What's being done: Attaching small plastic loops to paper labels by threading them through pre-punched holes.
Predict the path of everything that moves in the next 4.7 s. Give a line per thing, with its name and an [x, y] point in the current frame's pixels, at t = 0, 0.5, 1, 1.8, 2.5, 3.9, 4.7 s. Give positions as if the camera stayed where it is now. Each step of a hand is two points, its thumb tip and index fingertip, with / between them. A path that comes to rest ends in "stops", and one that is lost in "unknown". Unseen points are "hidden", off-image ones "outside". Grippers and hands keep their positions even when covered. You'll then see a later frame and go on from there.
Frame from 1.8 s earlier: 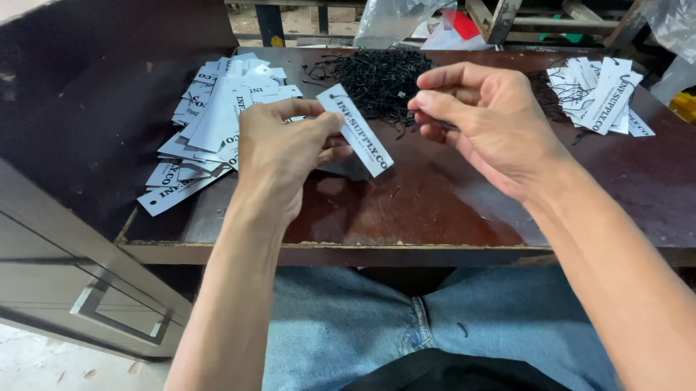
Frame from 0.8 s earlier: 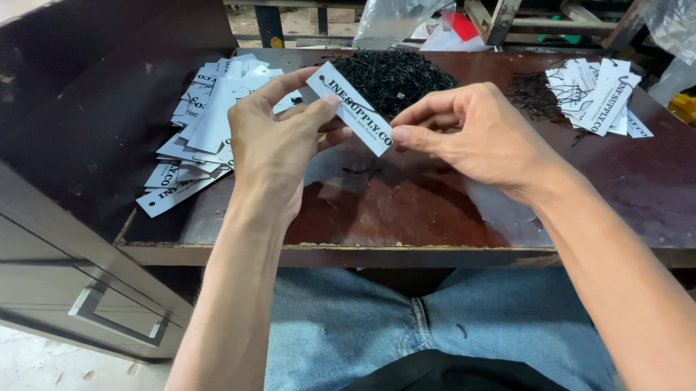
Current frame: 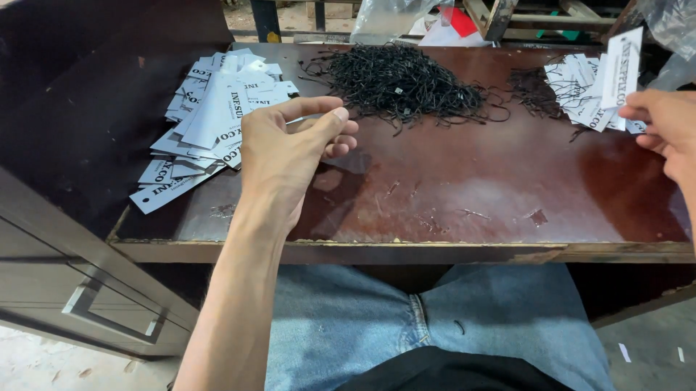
white paper label: [622, 68] [605, 82] stops
black plastic loop: hidden hidden [394, 125] [382, 121] hidden [329, 147] [359, 154]
left hand: [346, 109]/[347, 110] [344, 116]/[351, 116] [343, 116]/[351, 118] [389, 113]/[384, 104] [397, 137]/[394, 137] [328, 165]/[323, 159] [338, 151]/[317, 135]
right hand: [633, 96]/[638, 96] [522, 100]/[523, 98] [394, 119]/[403, 131] [375, 139]/[382, 129] [404, 120]/[405, 106] [400, 119]/[407, 101] [362, 140]/[358, 130]

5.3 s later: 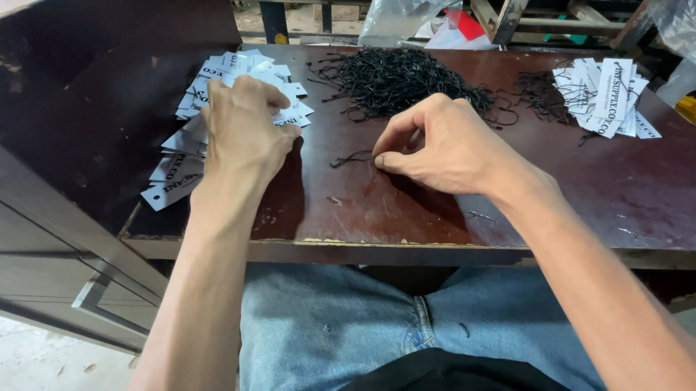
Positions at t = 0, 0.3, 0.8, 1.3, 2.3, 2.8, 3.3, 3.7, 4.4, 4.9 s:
white paper label: hidden hidden [286, 103] [319, 104] [375, 116] [377, 163] [385, 146] [375, 110] [362, 98] [357, 109]
black plastic loop: [355, 159] [346, 160] [338, 163] [354, 150] [400, 136] [400, 144] [375, 105] [345, 97] [363, 105] [341, 126]
left hand: [291, 131]/[282, 102] [279, 133]/[283, 100] [296, 117]/[281, 91] [331, 105]/[319, 83] [383, 126]/[391, 112] [400, 131]/[389, 122] [370, 113]/[365, 109] [343, 96]/[330, 95] [320, 91]/[310, 91] [322, 88]/[312, 91]
right hand: [379, 161]/[373, 167] [343, 163]/[345, 161] [333, 166]/[336, 161] [365, 120]/[366, 132] [389, 105]/[379, 115] [382, 110]/[380, 121] [388, 91]/[381, 91] [433, 79]/[430, 85] [465, 119]/[469, 125] [387, 143]/[383, 145]

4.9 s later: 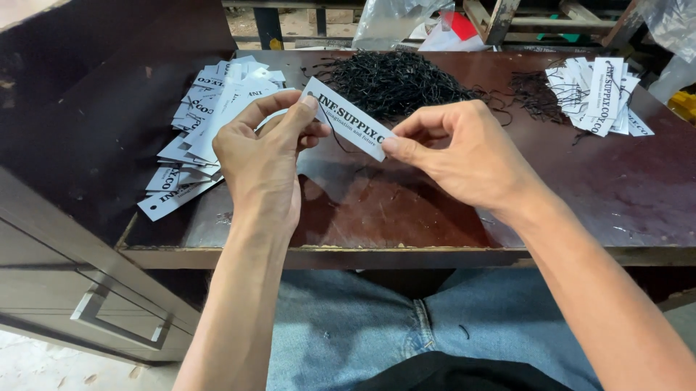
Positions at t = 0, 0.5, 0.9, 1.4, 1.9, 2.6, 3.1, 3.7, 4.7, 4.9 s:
white paper label: [348, 119] [535, 60] [607, 83] [591, 90] stops
white paper label: hidden hidden hidden hidden [254, 156] [254, 156] [254, 156] hidden [343, 123] [375, 124]
black plastic loop: hidden hidden hidden hidden [407, 127] [417, 131] [445, 131] [430, 158] [374, 144] [384, 148]
left hand: [315, 95]/[306, 98] [311, 97]/[312, 98] [312, 98]/[311, 102] [334, 118]/[341, 118] [363, 118]/[371, 121] [429, 134]/[420, 124] [459, 195]/[467, 188] [297, 128]/[284, 99] [346, 115]/[346, 116] [364, 128]/[373, 123]
right hand: [381, 148]/[378, 151] [548, 102]/[549, 102] [620, 93]/[624, 107] [455, 114]/[460, 115] [408, 121]/[412, 121] [412, 103]/[403, 133] [418, 86]/[415, 93] [417, 80]/[414, 86] [369, 138]/[370, 138] [370, 132]/[371, 132]

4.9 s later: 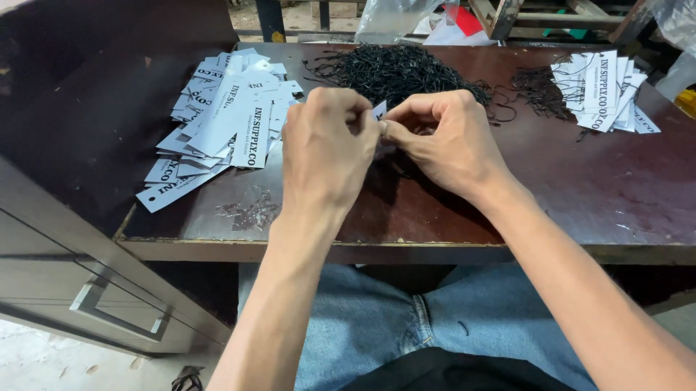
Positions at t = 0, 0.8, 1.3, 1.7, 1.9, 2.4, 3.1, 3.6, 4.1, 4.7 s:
white paper label: [377, 115] [380, 126] [379, 137] [383, 157] [386, 154] [390, 151] [380, 126] [378, 130] [376, 128] [373, 119]
black plastic loop: [386, 141] [410, 163] [389, 132] [385, 114] [384, 114] [375, 113] [376, 102] [385, 112] [424, 127] [375, 110]
left hand: [366, 120]/[375, 115] [385, 128]/[394, 119] [386, 138]/[398, 128] [394, 112]/[377, 99] [391, 124]/[375, 102] [387, 119]/[371, 109] [363, 100]/[352, 102] [347, 107]/[346, 92] [340, 104]/[336, 91] [347, 96]/[338, 88]
right hand: [372, 125]/[374, 125] [390, 113]/[379, 116] [374, 106]/[380, 120] [382, 104]/[380, 121] [379, 100]/[381, 126] [372, 106]/[375, 109] [401, 87]/[403, 94] [439, 116]/[439, 105] [484, 141]/[478, 136] [407, 145]/[402, 150]

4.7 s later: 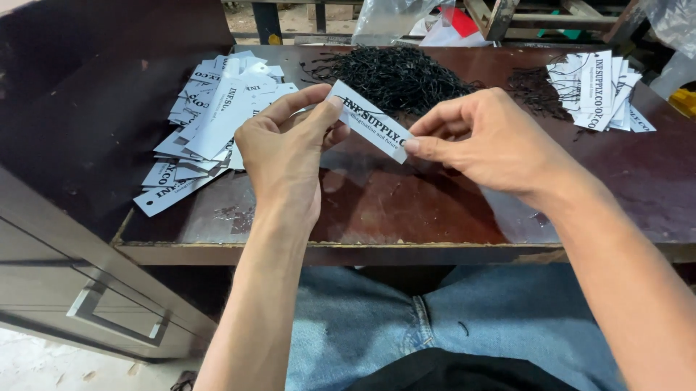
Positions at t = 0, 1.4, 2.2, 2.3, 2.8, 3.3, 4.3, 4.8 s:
white paper label: [371, 122] [635, 81] stops
white paper label: [237, 152] [237, 152] [237, 152] [237, 152] [237, 152] [237, 152] [237, 152] [254, 120]
black plastic loop: hidden hidden [375, 121] [367, 123] [377, 126] [389, 126] [374, 138] [380, 146]
left hand: [343, 98]/[335, 91] [342, 101]/[344, 100] [363, 105]/[369, 107] [364, 101]/[369, 108] [342, 100]/[330, 91] [323, 105]/[312, 99] [350, 128]/[340, 105] [260, 142]/[240, 115]
right hand: [404, 146]/[399, 152] [442, 115]/[440, 112] [378, 114]/[380, 114] [364, 128]/[361, 127] [407, 152]/[403, 143] [453, 140]/[452, 135] [380, 107]/[379, 111] [385, 115]/[384, 116]

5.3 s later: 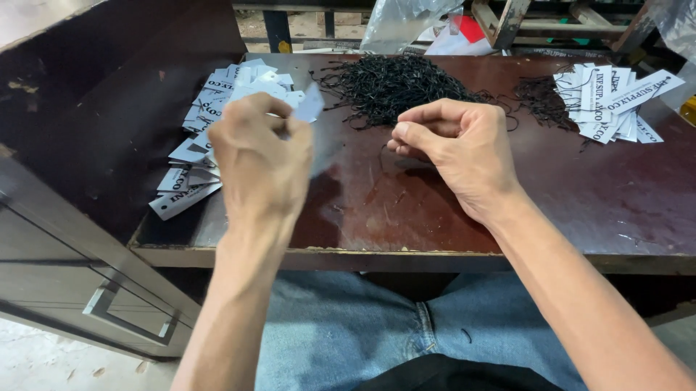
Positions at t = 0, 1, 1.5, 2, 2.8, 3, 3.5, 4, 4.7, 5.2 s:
white paper label: [306, 110] [384, 138] [382, 151] [374, 161] [355, 148] [348, 137] [366, 129] [455, 93] [628, 86] [628, 86]
black plastic loop: [382, 155] [409, 129] [398, 133] [404, 148] [383, 132] [394, 137] [363, 120] hidden hidden hidden
left hand: [289, 121]/[306, 131] [379, 155]/[390, 151] [390, 165]/[400, 168] [379, 130]/[384, 128] [338, 126]/[331, 108] [331, 120]/[319, 104] [343, 109]/[332, 90] [352, 109]/[350, 104] [343, 116]/[351, 122] [343, 117]/[353, 123]
right hand: [393, 129]/[395, 123] [401, 122]/[411, 107] [391, 128]/[391, 123] [391, 113]/[391, 115] [445, 139]/[441, 127] [458, 143]/[453, 133] [433, 155]/[425, 136] [482, 131]/[478, 124] [597, 82]/[601, 100] [439, 141]/[437, 145]

